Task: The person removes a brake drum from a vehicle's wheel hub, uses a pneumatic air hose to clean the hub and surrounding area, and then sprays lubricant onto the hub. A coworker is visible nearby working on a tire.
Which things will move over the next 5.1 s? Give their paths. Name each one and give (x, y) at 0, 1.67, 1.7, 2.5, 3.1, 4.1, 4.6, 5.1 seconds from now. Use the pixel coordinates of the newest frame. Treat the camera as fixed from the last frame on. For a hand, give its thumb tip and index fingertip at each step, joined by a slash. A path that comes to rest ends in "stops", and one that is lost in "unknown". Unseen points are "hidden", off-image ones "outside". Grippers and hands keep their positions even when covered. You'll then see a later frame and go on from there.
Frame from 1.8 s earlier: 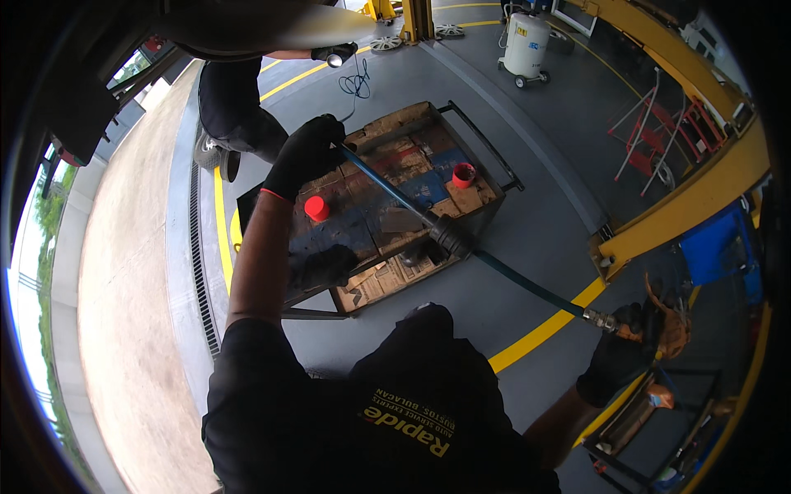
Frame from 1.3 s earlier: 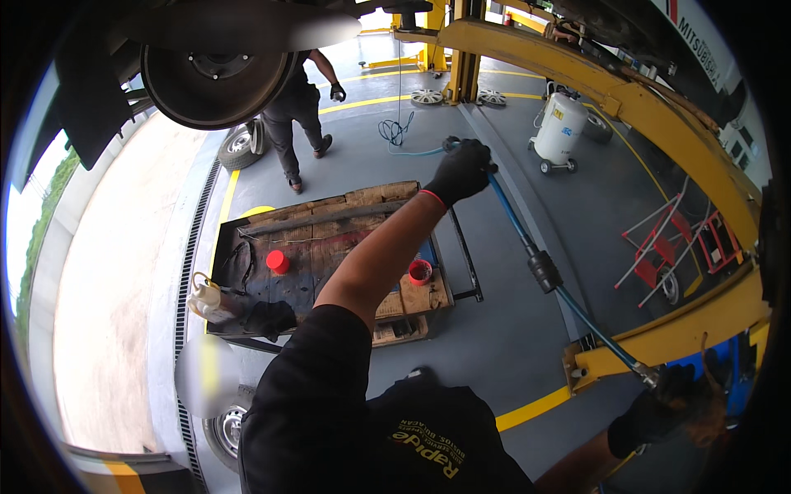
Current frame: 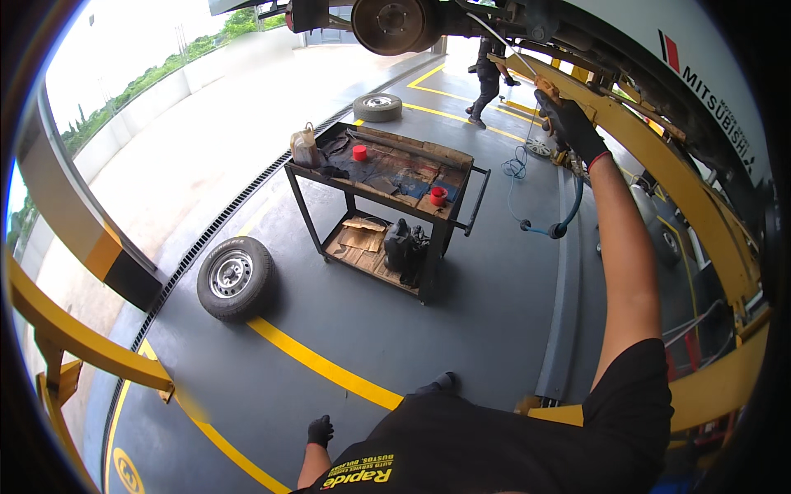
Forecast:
orange air blow gun with long nozzle: (548, 94) (554, 489) outside outside (615, 491) (602, 106) (583, 107) (570, 71)
blue air hose: (559, 230) (558, 456) (552, 466) (567, 475) outside (577, 333) (602, 339) (587, 318)
left hand: (336, 426)/(334, 424) outside (345, 492)/outside outside outside/(531, 484) (576, 338)/(573, 352) (600, 350)/(596, 351) (591, 350)/(592, 342)
right hand: (537, 93)/(545, 123) (542, 492)/(545, 488) outside outside outside (577, 108)/(576, 137) (571, 108)/(574, 134) (556, 67)/(554, 91)

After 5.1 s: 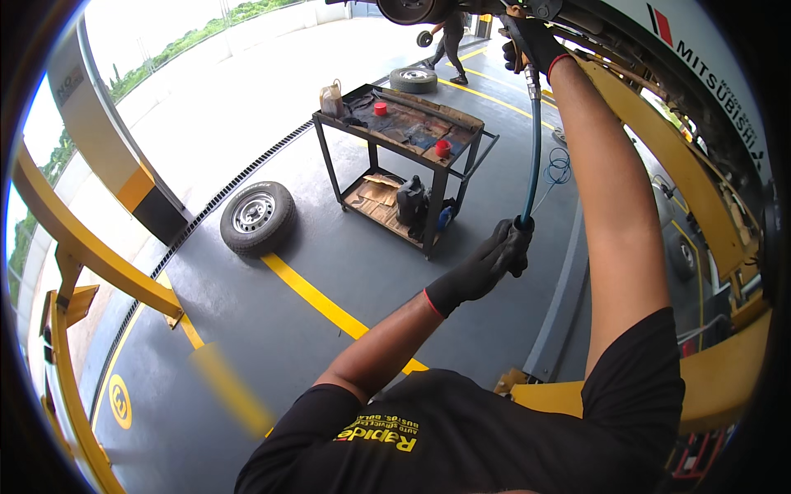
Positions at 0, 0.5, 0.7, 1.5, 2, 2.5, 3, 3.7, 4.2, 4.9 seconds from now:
orange air blow gun with long nozzle: (514, 20) (504, 11) (493, 8) outside (492, 23) outside outside (477, 10) (609, 164) (577, 310)
blue air hose: (525, 219) (526, 167) (523, 144) (513, 95) (535, 117) (529, 109) (521, 105) (529, 139) (514, 234) (503, 316)
left hand: (517, 235)/(527, 238) (530, 179)/(535, 174) (520, 149)/(526, 148) (518, 104)/(517, 97) (536, 122)/(535, 120) (530, 115)/(533, 114) (520, 112)/(525, 110) (526, 151)/(533, 147) (503, 252)/(506, 243) (487, 321)/(485, 313)
right hand: (498, 16)/(504, 37) (490, 9)/(498, 24) (480, 9)/(489, 21) (471, 0)/(476, 6) (486, 25)/(490, 31) outside outside (474, 14)/(484, 25) (594, 169)/(590, 163) (568, 318)/(565, 312)

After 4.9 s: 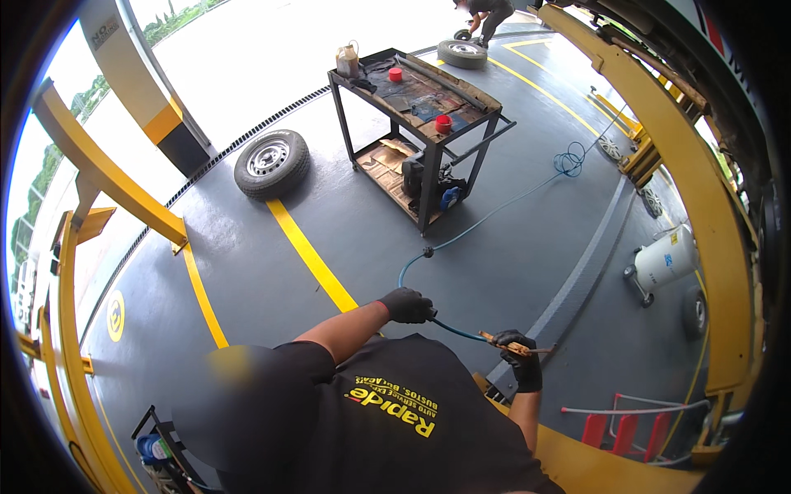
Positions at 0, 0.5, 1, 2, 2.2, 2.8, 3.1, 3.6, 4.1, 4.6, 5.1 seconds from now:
orange air blow gun with long nozzle: (514, 347) (556, 197) (555, 54) (626, 177) (639, 158) outside outside outside (505, 10) (529, 252) (495, 376)
blue air hose: (435, 321) (476, 290) (490, 212) (519, 348) (519, 358) (516, 165) (482, 60) (492, 70) (506, 138) (429, 332) (379, 342)
left hand: (425, 319)/(428, 311) (464, 299)/(475, 285) (474, 232)/(488, 221) (496, 351)/(513, 334) (497, 361)/(517, 343) (503, 176)/(518, 175) (465, 59)/(479, 68) (477, 67)/(490, 75) (494, 143)/(506, 145) (421, 336)/(431, 321) (360, 343)/(370, 333)
right hand: (499, 352)/(500, 344) (540, 194)/(539, 192) (533, 62)/(541, 78) (607, 186)/(602, 197) (626, 152)/(619, 159) outside outside outside (497, 7)/(502, 20) (526, 242)/(517, 250) (512, 368)/(507, 365)

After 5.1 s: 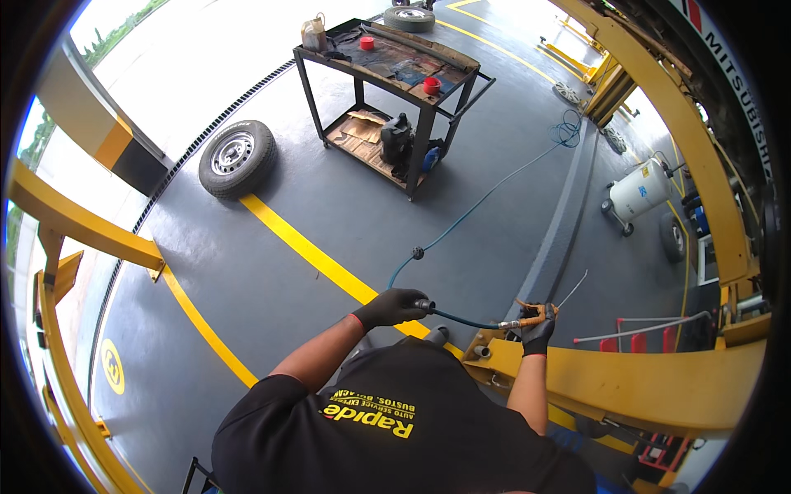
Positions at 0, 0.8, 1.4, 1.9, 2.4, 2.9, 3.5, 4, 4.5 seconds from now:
orange air blow gun with long nozzle: (539, 314) (491, 40) outside outside outside outside outside outside (365, 76)
blue air hose: (431, 309) (405, 225) (384, 56) (357, 44) (308, 7) (252, 6) (241, 15) (229, 69) (253, 154)
left hand: (424, 314)/(426, 302) (382, 254)/(399, 222) (354, 75)/(358, 78) (298, 50)/(305, 54) (277, 26)/(289, 27) (226, 23)/(233, 23) (216, 25)/(219, 27) (216, 77)/(222, 79) (245, 153)/(257, 154)
right hand: (553, 302)/(546, 301) (479, 31)/(478, 38) outside outside outside outside outside outside (358, 73)/(362, 80)

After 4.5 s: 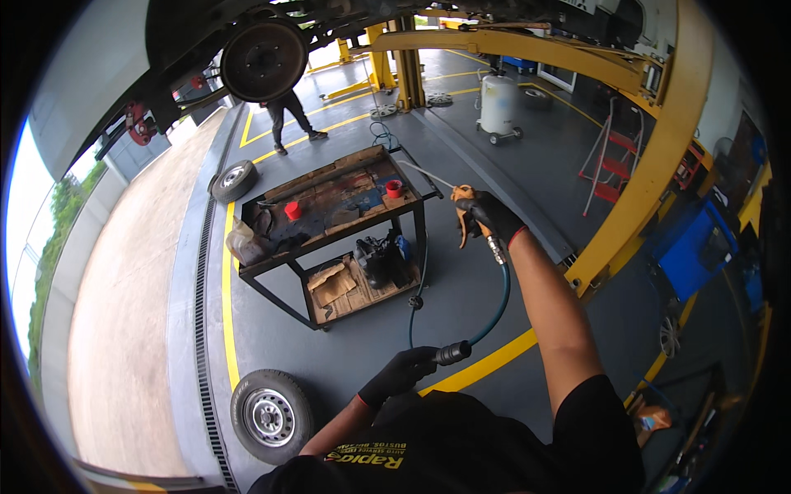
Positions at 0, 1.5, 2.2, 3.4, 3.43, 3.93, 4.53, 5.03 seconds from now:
orange air blow gun with long nozzle: (465, 200) (406, 55) (398, 53) (402, 100) (398, 101) (376, 106) (363, 107) (334, 108)
blue air hose: (455, 352) (503, 121) (485, 138) (468, 162) (465, 161) (437, 155) (419, 163) (365, 130)
left hand: (434, 367)/(440, 354) (503, 147)/(499, 144) (499, 170)/(495, 172) (441, 312)/(442, 312) (444, 307)/(444, 308) (491, 280)/(490, 283) (461, 303)/(463, 307) (472, 335)/(478, 333)
right hand: (460, 203)/(458, 208) (415, 51)/(414, 58) (405, 54)/(400, 57) (402, 108)/(402, 105) (400, 109)/(400, 105) (379, 113)/(377, 110) (364, 115)/(365, 112) (385, 135)/(385, 139)

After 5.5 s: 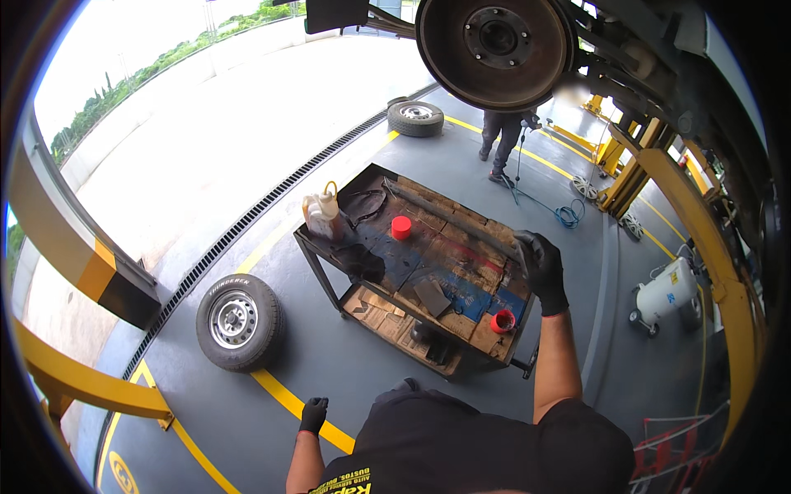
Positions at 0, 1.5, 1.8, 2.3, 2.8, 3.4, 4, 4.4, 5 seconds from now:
round rusty brake drum: (496, 42) (488, 82) (500, 57) (502, 42) (500, 48) (495, 44) (516, 49) (490, 40) (243, 95)
left hand: (326, 399)/(326, 404) outside outside outside outside/(434, 2) outside outside outside (123, 17)/(146, 29)
right hand: (524, 244)/(521, 235) (597, 74)/(605, 66) (581, 70)/(587, 67) (582, 66)/(585, 67) (579, 63)/(587, 66) (560, 73)/(579, 74) (604, 68)/(620, 74) unknown

